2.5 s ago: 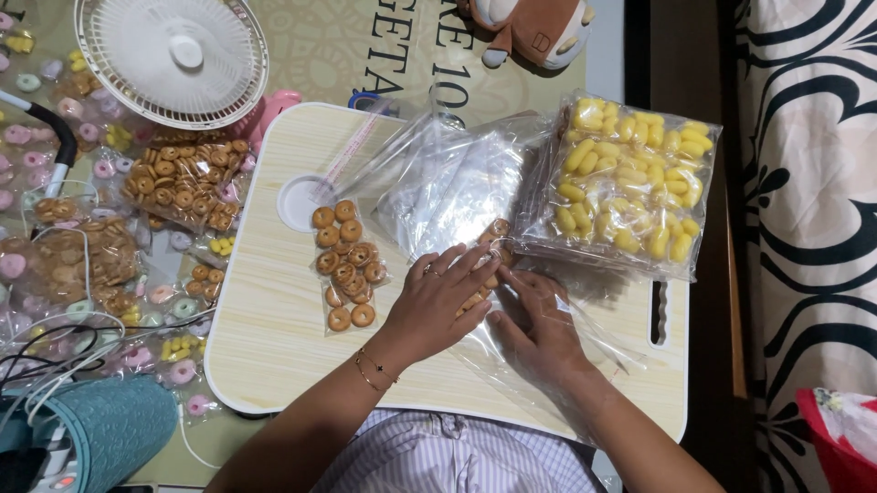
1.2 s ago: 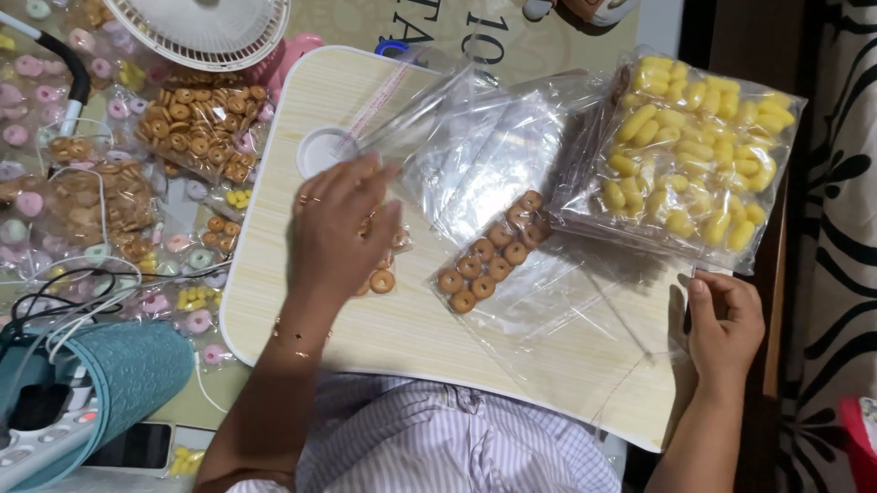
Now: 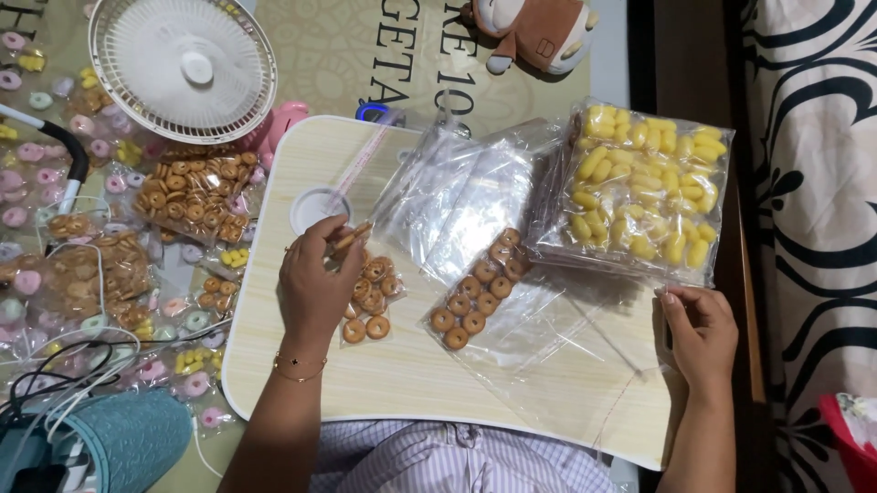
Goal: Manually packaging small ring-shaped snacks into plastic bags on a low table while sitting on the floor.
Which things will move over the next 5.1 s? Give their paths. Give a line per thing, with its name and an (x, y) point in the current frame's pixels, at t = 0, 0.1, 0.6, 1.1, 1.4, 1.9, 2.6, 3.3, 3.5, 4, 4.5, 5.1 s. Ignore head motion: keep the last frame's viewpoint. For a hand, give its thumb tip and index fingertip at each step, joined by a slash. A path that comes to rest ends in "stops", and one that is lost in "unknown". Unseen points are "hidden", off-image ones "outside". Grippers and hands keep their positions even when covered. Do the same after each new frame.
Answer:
small clear packet of four ring snacks: (348, 238) (350, 238) (350, 240) (350, 240) (350, 241) (354, 244) (353, 242) (534, 381) (540, 383) (535, 389) (541, 390) (672, 424)
left hand: (358, 246)/(343, 220) (359, 247)/(344, 217) (360, 248)/(354, 230) (358, 248)/(352, 231) (359, 250)/(355, 234) (361, 252)/(356, 236) (360, 251)/(350, 232) (535, 400)/(534, 358) (533, 406)/(526, 393) (536, 405)/(526, 385) (537, 411)/(528, 392) (485, 344)/(491, 328)
right hand: (667, 301)/(668, 295) (666, 299)/(669, 294) (665, 300)/(667, 294) (664, 299)/(666, 295) (664, 301)/(666, 297) (663, 302)/(665, 298) (666, 301)/(668, 297) (542, 400)/(536, 380) (551, 402)/(545, 372) (553, 407)/(555, 383) (547, 407)/(548, 387) (693, 422)/(686, 399)

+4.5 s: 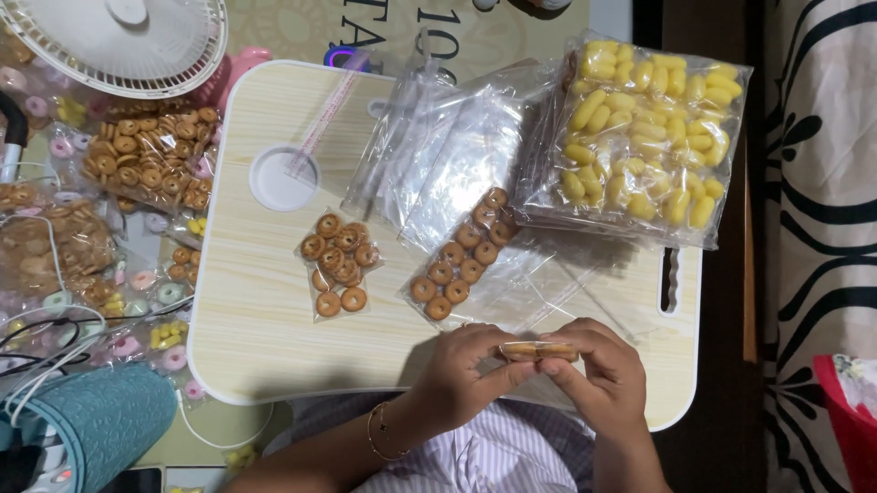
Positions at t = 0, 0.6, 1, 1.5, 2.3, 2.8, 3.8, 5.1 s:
small clear packet of four ring snacks: (537, 351) (677, 377) (574, 352) (572, 334) (508, 278) (518, 263) (521, 258) (525, 249)
left hand: (532, 375)/(523, 355) (477, 305)/(483, 288) (461, 273)/(472, 254) (468, 254)/(481, 239) (489, 262)/(500, 219) (494, 264)/(505, 232) stops
right hand: (544, 367)/(545, 346) (700, 375)/(694, 350) (616, 380)/(614, 361) (576, 356)/(578, 335) (513, 299)/(507, 269) (513, 296)/(512, 268) (522, 303)/(514, 265) (520, 294)/(504, 269)

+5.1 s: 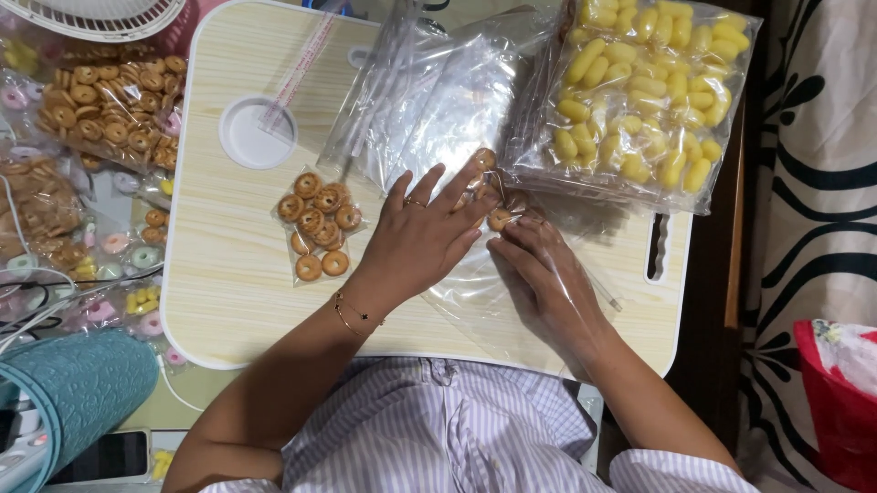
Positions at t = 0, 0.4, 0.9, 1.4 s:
left hand: (477, 232)/(491, 202) (468, 228)/(493, 196) (463, 232)/(487, 190) (444, 249)/(454, 212)
right hand: (506, 265)/(490, 239) (505, 263)/(498, 237) (502, 264)/(502, 225) (490, 286)/(485, 242)

